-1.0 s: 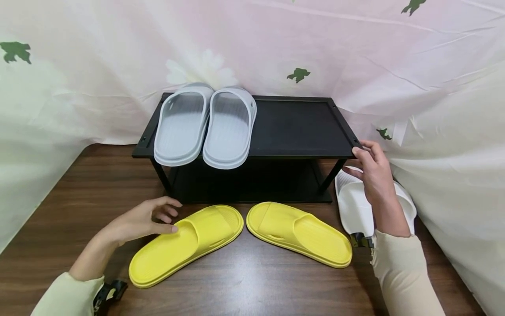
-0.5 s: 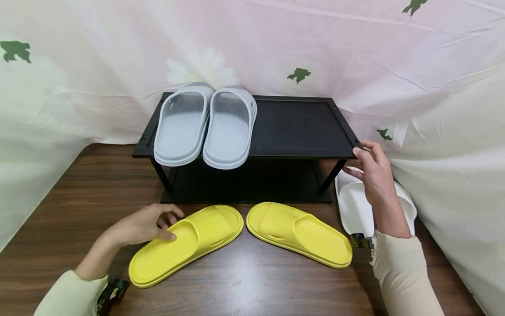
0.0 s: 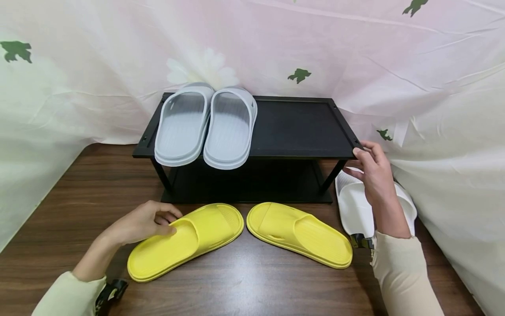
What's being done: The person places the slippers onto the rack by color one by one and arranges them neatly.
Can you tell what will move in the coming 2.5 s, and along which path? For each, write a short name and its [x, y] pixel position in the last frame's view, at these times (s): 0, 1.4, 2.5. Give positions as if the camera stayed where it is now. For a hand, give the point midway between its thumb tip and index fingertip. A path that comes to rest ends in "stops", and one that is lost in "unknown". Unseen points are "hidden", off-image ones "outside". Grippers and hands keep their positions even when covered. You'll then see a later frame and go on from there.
yellow slipper: [187, 241] [203, 217] hidden
left hand: [180, 228] [182, 204] unknown

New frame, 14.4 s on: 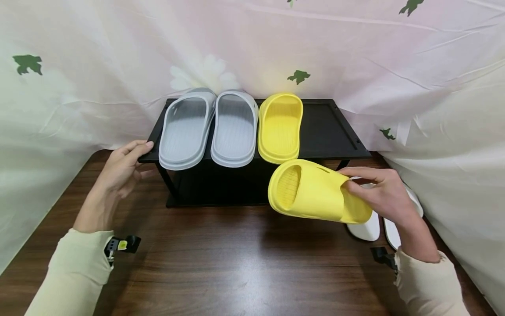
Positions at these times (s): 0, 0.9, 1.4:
yellow slipper: [320, 193] [331, 171] hidden
right hand: [349, 180] [363, 164] unknown

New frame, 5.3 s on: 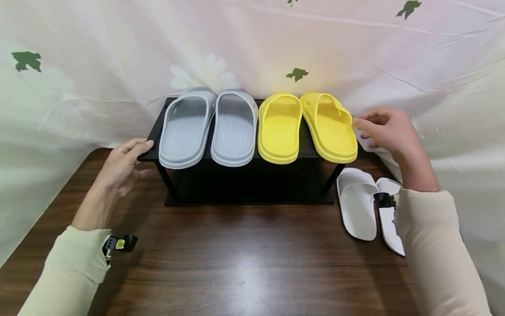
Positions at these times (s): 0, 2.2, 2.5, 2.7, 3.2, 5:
white slipper with ribbed strap: [390, 219] [390, 219] [390, 219] [390, 219] [402, 218] [400, 201]

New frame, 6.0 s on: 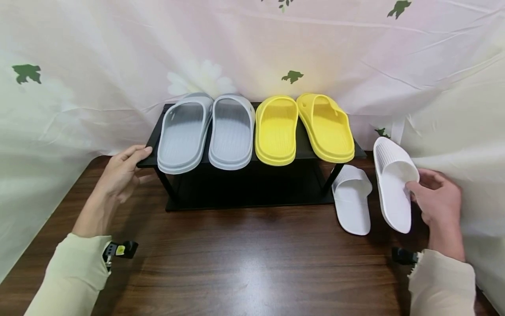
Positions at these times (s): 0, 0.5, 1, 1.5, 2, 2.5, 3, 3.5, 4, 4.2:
white slipper with ribbed strap: [395, 183] [395, 174] [394, 165] [391, 162] [386, 158] [375, 157] [358, 160] [346, 162] [336, 169] hidden
right hand: [417, 179] [420, 169] [420, 159] [418, 154] [417, 148] [408, 146] [388, 147] [375, 149] [365, 156] unknown

